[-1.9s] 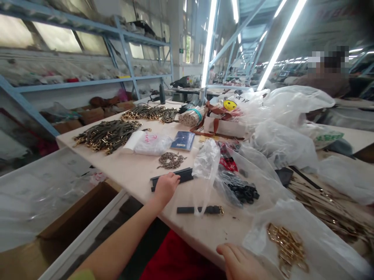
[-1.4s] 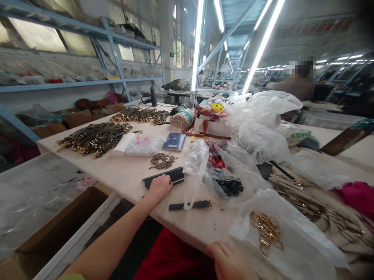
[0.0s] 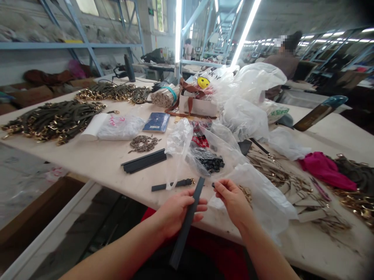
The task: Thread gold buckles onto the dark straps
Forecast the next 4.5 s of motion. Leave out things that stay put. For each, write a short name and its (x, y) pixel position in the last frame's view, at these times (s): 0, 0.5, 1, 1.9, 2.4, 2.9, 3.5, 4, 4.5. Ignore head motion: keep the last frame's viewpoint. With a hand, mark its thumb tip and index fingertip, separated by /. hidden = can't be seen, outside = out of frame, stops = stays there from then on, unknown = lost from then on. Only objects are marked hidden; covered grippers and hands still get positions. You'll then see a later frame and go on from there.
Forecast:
dark strap: (188, 220) (183, 207) (187, 214) (199, 218) (206, 227) (206, 215) (211, 216) (214, 219) (209, 217)
gold buckle: hidden hidden hidden hidden hidden hidden (237, 209) (230, 213) (221, 214)
small black keeper loop: (213, 185) (212, 217) (219, 217) (214, 213) hidden hidden hidden hidden hidden
left hand: (198, 204)/(201, 193) (186, 190)/(188, 180) (193, 219)/(198, 209) (202, 220)/(202, 232) (206, 234)/(204, 245) (205, 216)/(207, 215) (210, 221)/(209, 226) (211, 220)/(210, 226) (206, 219)/(206, 226)
right hand: (215, 183)/(217, 185) (216, 217)/(213, 210) (220, 213)/(219, 214) (218, 213)/(215, 207) (209, 232)/(207, 226) (228, 214)/(225, 215) (240, 211)/(241, 214) (233, 212)/(235, 218) (225, 213)/(228, 219)

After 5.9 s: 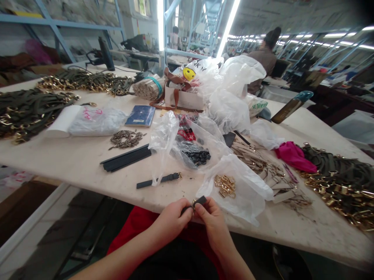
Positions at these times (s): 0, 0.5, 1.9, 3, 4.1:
dark strap: (191, 207) (191, 204) (182, 198) (188, 199) (187, 211)
gold buckle: (194, 204) (191, 203) hidden (191, 200) (203, 205)
small black keeper loop: hidden hidden (198, 161) (197, 196) (194, 212)
left hand: (192, 211)/(191, 218) (196, 208)/(192, 213) (187, 199)/(187, 202) (191, 206)/(197, 196) (194, 218)/(191, 214)
right hand: (197, 204)/(199, 205) (196, 203)/(195, 206) (201, 164)/(197, 162) (201, 195)/(198, 198) (197, 207)/(200, 212)

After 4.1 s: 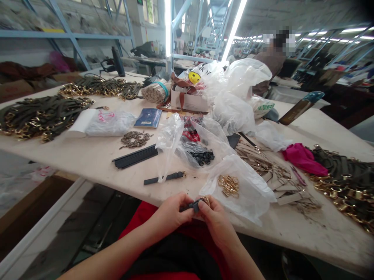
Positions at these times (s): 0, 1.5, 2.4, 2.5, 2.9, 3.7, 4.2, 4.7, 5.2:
dark strap: (191, 206) (191, 216) (181, 204) (181, 204) (185, 207) (168, 179) stops
dark strap: hidden hidden hidden hidden hidden hidden (140, 156) (178, 185) (181, 199)
gold buckle: (206, 201) (205, 217) (203, 206) (204, 208) (199, 195) (192, 176) stops
small black keeper loop: (196, 206) (194, 214) (189, 204) (189, 205) (190, 207) hidden hidden hidden hidden
left hand: (196, 212)/(194, 208) (192, 222)/(188, 234) (186, 211)/(185, 214) (188, 211)/(184, 217) (189, 213)/(186, 224) (143, 158)/(143, 157) (141, 158)/(140, 158) (179, 189)/(178, 189) (187, 198)/(191, 192)
right hand: (200, 202)/(202, 207) (197, 214)/(195, 212) (196, 203)/(194, 200) (194, 206)/(193, 201) (196, 208)/(194, 205) (185, 191)/(189, 178) (190, 191)/(189, 182) (202, 165)/(200, 165) (209, 173)/(206, 170)

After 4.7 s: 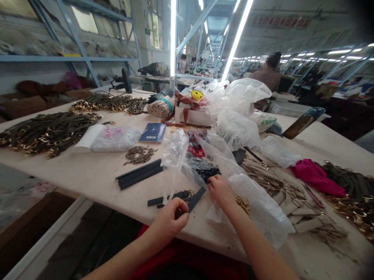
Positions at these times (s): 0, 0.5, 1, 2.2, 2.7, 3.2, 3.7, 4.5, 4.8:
dark strap: (187, 209) (191, 227) (204, 232) (203, 228) (206, 226) (203, 225) (203, 226) (204, 232) (203, 233)
gold buckle: hidden hidden hidden hidden (220, 216) (216, 215) (206, 223) (207, 238) (206, 233)
small black keeper loop: hidden (215, 197) (215, 220) hidden hidden hidden hidden hidden hidden
left hand: (188, 215)/(187, 214) (198, 226)/(201, 218) (208, 233)/(208, 240) (209, 228)/(205, 238) (205, 228)/(204, 237) (205, 228)/(203, 237) (206, 229)/(205, 238) (207, 238)/(203, 240) (209, 240)/(201, 241)
right hand: (210, 183)/(207, 184) (220, 195)/(215, 191) (218, 215)/(212, 218) (235, 215)/(234, 219) (224, 218)/(223, 215) (216, 219)/(219, 214) (211, 223)/(210, 219) (214, 230)/(212, 235) (211, 232)/(211, 236)

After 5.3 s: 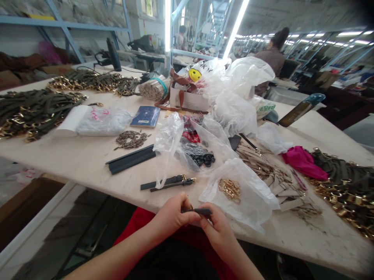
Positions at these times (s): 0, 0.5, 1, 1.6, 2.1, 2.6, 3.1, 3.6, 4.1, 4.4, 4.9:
dark strap: (194, 211) (183, 199) (182, 188) (186, 206) (187, 208) (187, 218) (190, 216) (194, 232) (193, 241) (192, 244) (193, 229)
gold buckle: (192, 208) hidden hidden hidden (189, 209) (195, 220) (212, 210) hidden hidden hidden (203, 225)
small black keeper loop: hidden (200, 164) (202, 173) (196, 202) (193, 207) (198, 223) (198, 216) hidden hidden hidden hidden
left hand: (198, 218)/(191, 209) (189, 201)/(189, 203) (189, 189)/(188, 191) (191, 208)/(190, 213) (186, 216)/(195, 204) (193, 219)/(187, 211) (196, 224)/(195, 218) (196, 243)/(197, 236) (192, 250)/(190, 258) (195, 252)/(191, 261) (191, 231)/(186, 240)
right hand: (199, 217)/(197, 218) (200, 166)/(199, 163) (203, 174)/(204, 176) (199, 204)/(202, 205) (195, 209)/(193, 206) (199, 218)/(192, 218) (203, 208)/(208, 214) (202, 236)/(197, 234) (202, 243)/(197, 241) (200, 245)/(194, 242) (201, 227)/(196, 213)

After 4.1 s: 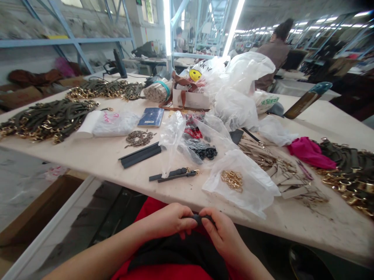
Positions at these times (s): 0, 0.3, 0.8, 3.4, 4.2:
dark strap: (196, 219) (195, 220) (196, 209) hidden hidden
dark strap: hidden hidden hidden (142, 148) (162, 175)
left hand: (195, 224)/(194, 232) (197, 226)/(194, 234) (194, 209)/(190, 218) (142, 148)/(141, 148) (177, 160)/(170, 163)
right hand: (204, 220)/(199, 219) (202, 221)/(197, 219) (202, 207)/(198, 196) (187, 193)/(186, 191) (215, 158)/(213, 157)

